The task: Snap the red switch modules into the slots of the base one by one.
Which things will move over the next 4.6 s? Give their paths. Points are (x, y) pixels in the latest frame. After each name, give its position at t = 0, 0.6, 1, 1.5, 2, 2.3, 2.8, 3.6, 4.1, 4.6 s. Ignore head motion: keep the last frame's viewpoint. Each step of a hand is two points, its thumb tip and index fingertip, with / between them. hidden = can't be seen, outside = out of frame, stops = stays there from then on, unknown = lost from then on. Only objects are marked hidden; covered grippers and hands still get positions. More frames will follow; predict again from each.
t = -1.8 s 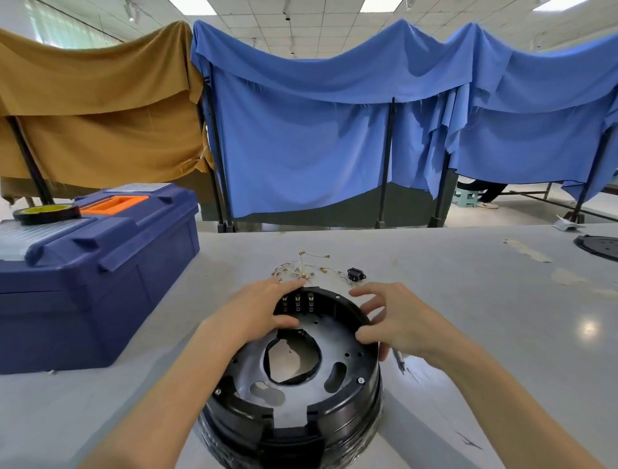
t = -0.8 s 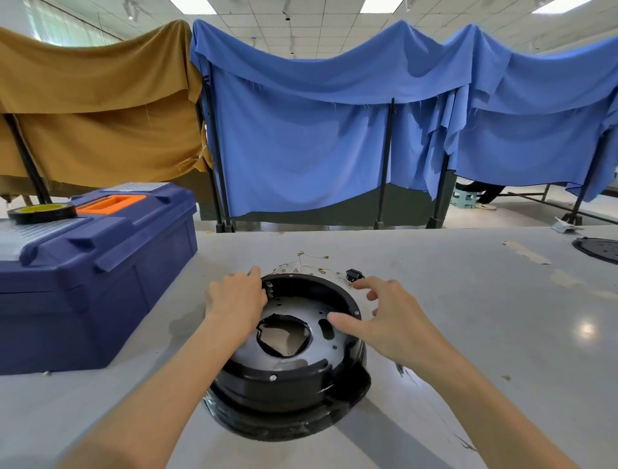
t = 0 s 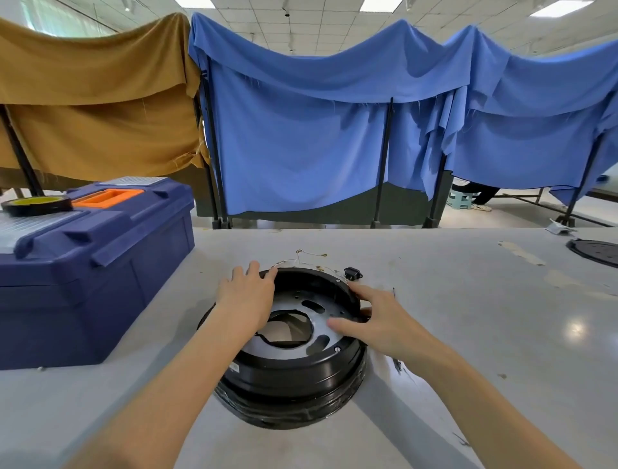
round black appliance base: (287, 346) (281, 352) stops
small black switch module: (352, 274) (352, 274) (352, 274) (351, 273) (365, 267) (361, 277) (348, 285) (350, 291) stops
left hand: (261, 301)/(271, 264) (292, 294)/(296, 264) (284, 285)/(289, 263) (283, 291)/(291, 263) (283, 289)/(291, 262) (299, 281)/(303, 259) (317, 276)/(322, 281) (346, 270)/(345, 282) (349, 283)/(336, 280) (348, 285)/(334, 281)
right hand: (326, 316)/(329, 284) (344, 304)/(334, 273) (369, 272)/(357, 270) (358, 277)/(345, 270) (369, 282)/(364, 266) (364, 295)/(359, 273) (348, 300)/(344, 281) (349, 301)/(346, 285) (349, 287)/(346, 286) (348, 285)/(345, 288)

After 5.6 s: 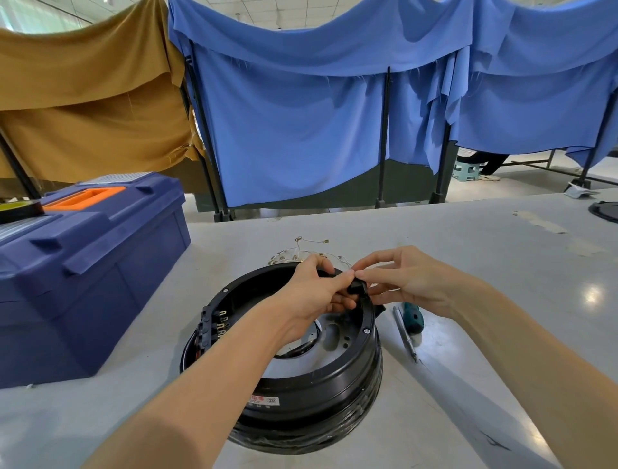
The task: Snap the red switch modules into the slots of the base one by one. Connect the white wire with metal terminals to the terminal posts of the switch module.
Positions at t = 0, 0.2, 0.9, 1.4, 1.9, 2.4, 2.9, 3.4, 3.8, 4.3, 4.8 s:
round black appliance base: (282, 357) (282, 357) (278, 364) (278, 366) (278, 366) (278, 367) (278, 366) (278, 365) (294, 368) (312, 363) (311, 363)
small black switch module: (356, 286) (357, 286) (356, 295) (356, 295) (357, 300) (355, 303) (353, 302) (352, 301) (365, 306) (382, 307) (382, 307)
left hand: (351, 272)/(334, 270) (351, 274)/(333, 271) (353, 282)/(338, 280) (355, 280)/(338, 278) (357, 286)/(346, 290) (357, 290)/(346, 294) (352, 294)/(346, 303) (313, 258)/(308, 268) (267, 271)/(274, 267) (283, 268)/(290, 265) (281, 268)/(289, 264)
right hand: (352, 275)/(348, 274) (353, 275)/(349, 273) (353, 284)/(352, 283) (354, 284)/(352, 281) (353, 289)/(352, 284) (353, 292)/(351, 284) (351, 295)/(343, 292) (350, 295)/(343, 293) (363, 297)/(358, 290) (376, 261)/(369, 263) (355, 265)/(345, 273)

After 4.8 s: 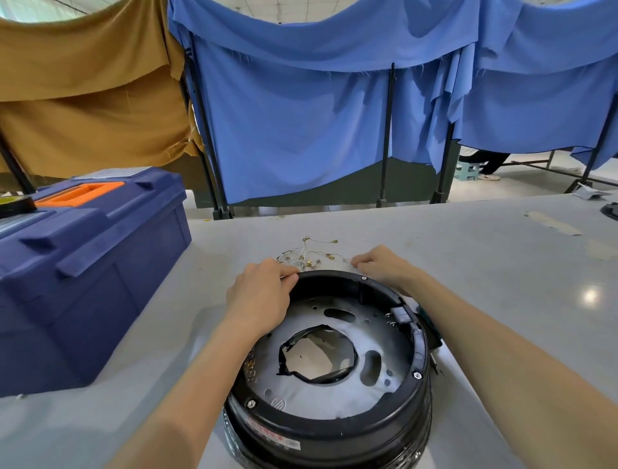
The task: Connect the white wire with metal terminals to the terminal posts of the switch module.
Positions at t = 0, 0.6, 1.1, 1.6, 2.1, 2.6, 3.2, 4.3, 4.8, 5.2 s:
round black appliance base: (326, 375) (322, 377) (322, 377) (322, 377) (319, 376) (320, 376) (319, 377) (318, 376) (311, 375) (312, 373)
short white wire with ring terminal: (348, 262) (365, 240) (358, 257) (354, 259) (386, 322) (397, 322) (401, 325) (398, 325) (384, 333) (384, 333)
left hand: (291, 271)/(299, 266) (316, 255)/(318, 239) (351, 242)/(353, 243) (347, 253)/(351, 256) (373, 311)/(375, 318) (377, 311)/(379, 315) (379, 313)/(379, 319) (383, 314)/(382, 319) (326, 269)/(328, 255) (319, 270)/(328, 259)
right hand: (366, 267)/(354, 275) (362, 246)/(360, 225) (343, 265)/(342, 240) (370, 242)/(359, 246) (366, 278)/(352, 268) (366, 278)/(353, 269) (365, 278)/(352, 270) (370, 281)/(353, 271) (370, 281)/(352, 275) (388, 276)/(367, 273)

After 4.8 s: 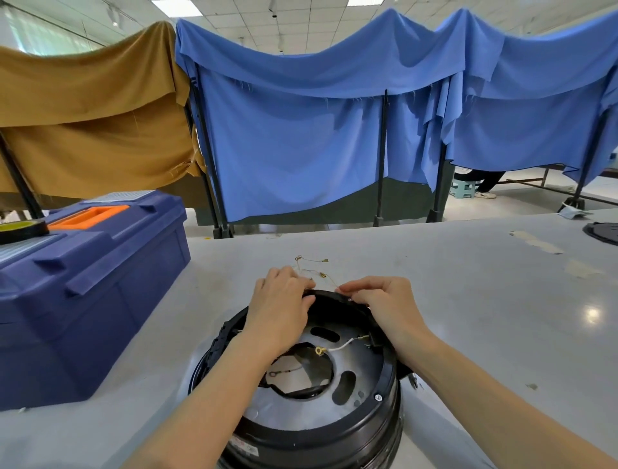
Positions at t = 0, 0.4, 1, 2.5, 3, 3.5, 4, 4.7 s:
white wire with metal terminals: hidden hidden (357, 296) (317, 274) (331, 346) (334, 352) (341, 359) (347, 355)
left hand: (314, 286)/(316, 273) (307, 287)/(316, 277) (305, 288)/(315, 273) (317, 260)/(330, 270) (360, 320)/(356, 331) (345, 340)/(345, 345) (348, 349)/(350, 356) (357, 345)/(352, 357)
right hand: (354, 298)/(338, 292) (375, 293)/(355, 290) (364, 294)/(360, 296) (332, 267)/(321, 276) (335, 268)/(326, 282) (336, 269)/(325, 284) (338, 268)/(327, 282) (339, 284)/(330, 280)

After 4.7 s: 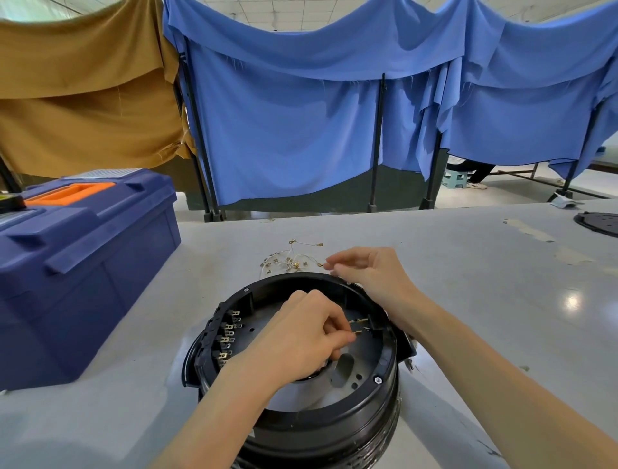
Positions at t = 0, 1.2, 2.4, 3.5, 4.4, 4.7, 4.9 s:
white wire with metal terminals: (344, 337) (349, 332) (358, 329) (364, 329) stops
left hand: (354, 328)/(348, 340) (353, 323)/(353, 337) (361, 320)/(356, 322) (356, 317)/(351, 320) (359, 322)/(354, 316) (357, 317)/(352, 317) (361, 320)/(357, 322)
right hand: (336, 267)/(326, 263) (333, 279)/(325, 276) (333, 278)/(325, 275) (332, 278)/(325, 274) (332, 280)/(331, 279) stops

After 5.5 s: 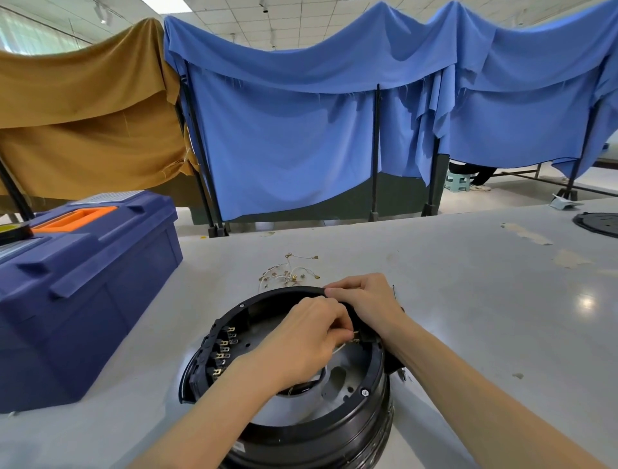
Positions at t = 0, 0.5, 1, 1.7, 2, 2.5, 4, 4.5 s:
round black appliance base: (290, 382) (288, 382) (320, 383) (327, 385) (327, 386) (326, 385) stops
white wire with metal terminals: (341, 345) (337, 347) (344, 365) stops
long white wire with metal terminals: hidden hidden (299, 259) (299, 259) (299, 259) (306, 265) (280, 308) (289, 324)
left hand: (350, 327)/(350, 334) (342, 333)/(352, 341) (280, 289)/(274, 314) (298, 291)/(297, 301) (298, 291)/(297, 299) (297, 291)/(298, 298) (301, 281)/(307, 259) (332, 280)/(327, 274)
right hand: (325, 292)/(322, 291) (325, 297)/(322, 295) (354, 307)/(338, 293) (334, 282)/(339, 290) (323, 265)/(318, 268) (324, 252)/(316, 261) (356, 264)/(352, 254) (342, 274)/(343, 264)

